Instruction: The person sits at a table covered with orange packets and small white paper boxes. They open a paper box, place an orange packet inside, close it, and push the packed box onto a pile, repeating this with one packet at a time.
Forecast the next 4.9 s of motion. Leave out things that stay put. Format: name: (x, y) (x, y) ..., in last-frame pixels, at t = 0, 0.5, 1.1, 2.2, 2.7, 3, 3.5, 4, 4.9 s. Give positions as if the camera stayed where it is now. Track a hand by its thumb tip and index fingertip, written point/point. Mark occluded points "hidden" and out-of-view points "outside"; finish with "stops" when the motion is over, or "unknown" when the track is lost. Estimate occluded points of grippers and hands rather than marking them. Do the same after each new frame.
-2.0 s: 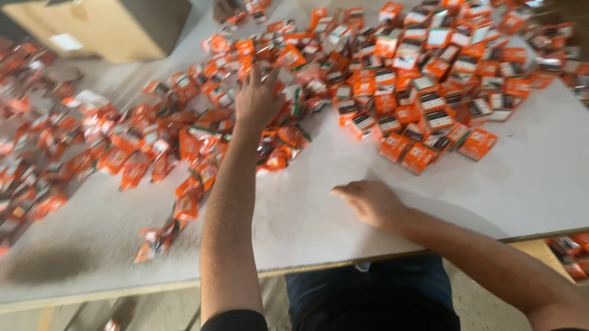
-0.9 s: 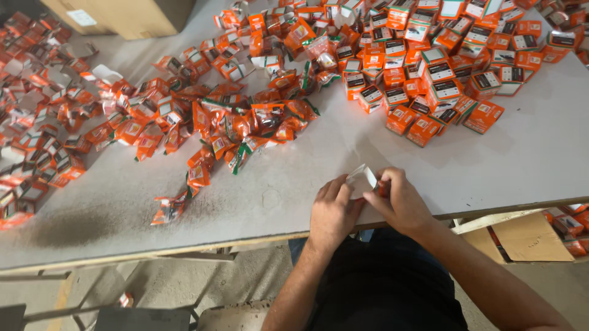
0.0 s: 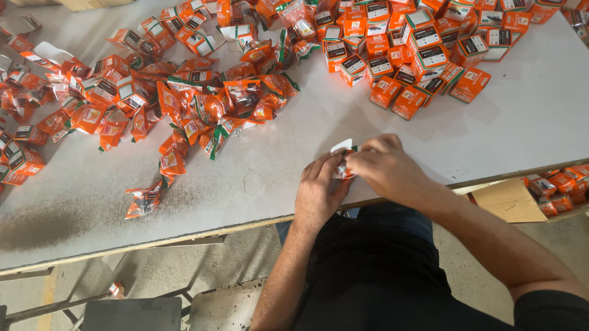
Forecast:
small orange paper box: (342, 164) (343, 157) (343, 163) (351, 170) (347, 173) (351, 172) (403, 61) stops
orange plastic packet: hidden hidden hidden hidden hidden hidden hidden (281, 104) (306, 113)
left hand: (349, 180)/(339, 154) (345, 181)/(334, 157) (345, 183)/(342, 168) (346, 191)/(340, 179) (347, 188)/(334, 168) (345, 194)/(347, 183) (212, 89)/(195, 71) (208, 12)/outside (267, 67)/(254, 55)
right hand: (356, 172)/(351, 164) (346, 173)/(344, 157) (351, 179)/(347, 153) (361, 176)/(353, 153) (355, 180)/(352, 167) (357, 194)/(354, 177) (349, 105)/(351, 94) (277, 121)/(274, 92) (294, 117)/(298, 106)

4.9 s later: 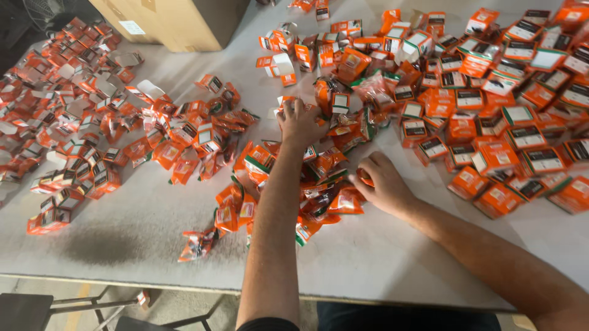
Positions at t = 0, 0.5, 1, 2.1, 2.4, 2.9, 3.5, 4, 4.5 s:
small orange paper box: hidden hidden hidden (296, 106) (366, 231) (394, 267) (396, 262) (399, 260) (403, 269)
orange plastic packet: (365, 177) (424, 171) hidden (397, 211) (407, 228) (422, 261) (462, 272) (404, 260) (404, 270)
left hand: (331, 122)/(320, 109) (312, 117)/(309, 102) (309, 123)/(308, 101) (318, 121)/(299, 88) (363, 250)/(360, 220) (372, 285)/(379, 275) (401, 285)/(384, 250) (399, 287)/(396, 246) (411, 288)/(402, 261)
right hand: (353, 178)/(359, 168) (410, 167)/(413, 162) (380, 203)/(370, 202) (396, 208)/(391, 195) (382, 229)/(385, 212) (408, 257)/(410, 239) (429, 255)/(432, 247) (407, 291)/(405, 269) (410, 270)/(406, 258)

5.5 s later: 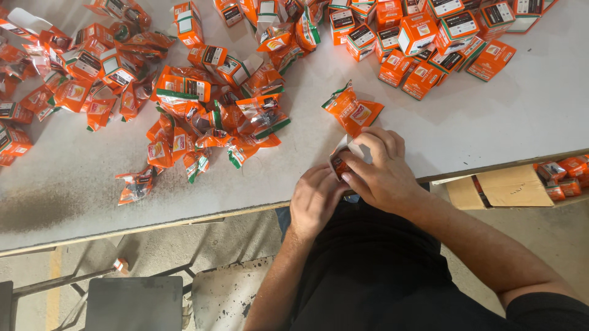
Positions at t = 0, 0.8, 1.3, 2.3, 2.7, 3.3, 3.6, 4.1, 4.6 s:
small orange paper box: (344, 161) (342, 157) (349, 165) (346, 160) (435, 56) (426, 56) stops
small orange paper box: (228, 11) (228, 11) (228, 11) (228, 11) (228, 11) (262, 45) (278, 62) (307, 90) (349, 158)
orange plastic packet: (353, 110) (353, 110) (353, 110) (353, 110) (353, 110) (368, 139) (365, 134) (360, 123) (370, 160)
left hand: (348, 184)/(334, 172) (348, 178)/(335, 165) (351, 179)/(328, 165) (344, 182)/(343, 171) (335, 171)/(329, 155) (243, 4)/outside (244, 12)/outside (304, 126)/(293, 91) (328, 175)/(337, 158)
right hand: (347, 177)/(343, 155) (356, 171)/(346, 155) (358, 175)/(350, 157) (360, 178)/(347, 165) (419, 81)/(420, 58) (360, 152)/(358, 138) (365, 152)/(350, 141) (346, 128)/(348, 118) (359, 147)/(361, 136)

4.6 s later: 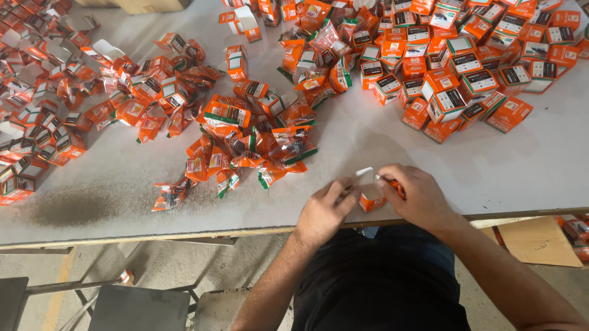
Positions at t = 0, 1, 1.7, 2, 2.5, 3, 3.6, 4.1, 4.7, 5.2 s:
small orange paper box: (369, 191) (362, 184) (368, 188) (372, 189) (370, 197) (367, 195) (391, 120) stops
orange plastic packet: (394, 188) (363, 184) (368, 191) (372, 193) hidden hidden hidden hidden hidden hidden
small orange paper box: (270, 102) (270, 102) (270, 102) (270, 102) (270, 102) (270, 102) (270, 102) (277, 103) (286, 91) (370, 186)
orange plastic packet: (294, 144) (294, 144) (294, 144) (294, 144) (294, 144) (294, 144) (293, 145) (334, 164) (382, 187) (394, 182)
left hand: (347, 206)/(357, 190) (366, 207)/(359, 170) (368, 210)/(358, 189) (369, 208)/(366, 194) (368, 210)/(354, 199) (367, 213)/(359, 199) (287, 131)/(288, 124) (278, 107)/(274, 97) (292, 114)/(285, 97) (351, 205)/(357, 186)
right hand: (380, 182)/(382, 171) (383, 210)/(370, 189) (372, 209)/(371, 186) (378, 204)/(384, 178) (377, 205)/(372, 188) (370, 209)/(369, 195) (367, 186)/(367, 162) (350, 197)/(350, 180) (365, 182)/(368, 173) (382, 179)/(383, 170)

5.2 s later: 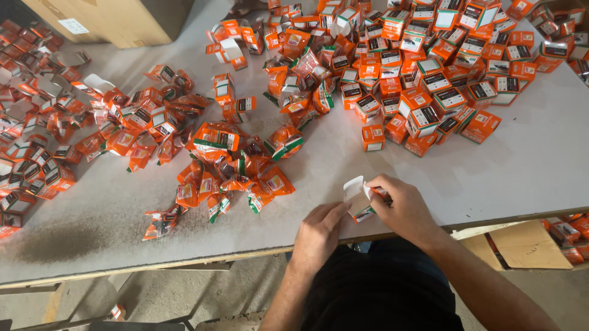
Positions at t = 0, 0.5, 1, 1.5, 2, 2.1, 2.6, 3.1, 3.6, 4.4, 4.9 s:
small orange paper box: (359, 201) (351, 197) (345, 198) (349, 199) (347, 194) (349, 195) (351, 205) (356, 211) (356, 209) (397, 149) (397, 149)
orange plastic packet: (381, 196) (376, 201) (350, 190) (352, 205) (348, 195) (351, 198) hidden hidden hidden hidden hidden
small orange paper box: hidden hidden hidden hidden hidden hidden (263, 143) (263, 143) (263, 143) (265, 162) (318, 206)
orange plastic packet: (285, 143) (285, 143) (285, 143) (285, 143) (285, 143) (285, 143) (285, 143) (285, 143) (285, 143) (318, 179) (352, 196)
left hand: (342, 221)/(346, 202) (360, 212)/(348, 191) (355, 218)/(341, 179) (360, 218)/(348, 193) (351, 224)/(349, 203) (350, 222)/(351, 203) (358, 223)/(353, 210) (352, 222)/(338, 203) (357, 223)/(350, 215) (256, 163)/(255, 151) (325, 225)/(312, 194)
right hand: (370, 193)/(370, 185) (369, 207)/(374, 177) (366, 221)/(354, 198) (359, 209)/(352, 197) (353, 219)/(351, 192) (354, 217)/(356, 185) (358, 208)/(357, 195) (361, 222)/(351, 203) (369, 226)/(355, 212) (327, 182)/(310, 167) (348, 206)/(346, 186)

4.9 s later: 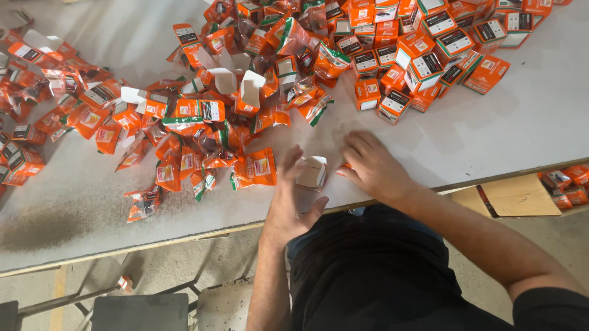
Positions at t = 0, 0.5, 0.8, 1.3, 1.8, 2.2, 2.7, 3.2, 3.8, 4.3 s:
small orange paper box: (310, 174) (344, 175) (348, 180) (343, 175) (345, 169) (344, 171) (341, 175) (344, 171) (344, 171) (350, 182)
orange plastic packet: (345, 169) (382, 173) (379, 174) (372, 170) (373, 178) (368, 176) (339, 178) (340, 171) hidden hidden
left hand: (318, 193)/(303, 162) (348, 198)/(334, 173) (333, 195)/(334, 184) (349, 193)/(336, 167) (348, 191)/(336, 159) (347, 195)/(336, 159) (349, 196)/(338, 165) (350, 194)/(335, 176) (346, 192)/(342, 175) (350, 196)/(333, 186)
right hand: (341, 171)/(338, 150) (358, 173)/(366, 150) (362, 164)/(365, 155) (354, 172)/(366, 155) (368, 192)/(374, 164) (379, 189)/(365, 179) (355, 186)/(347, 174) (353, 188)/(347, 166) (356, 186)/(349, 173) (356, 197)/(344, 175)

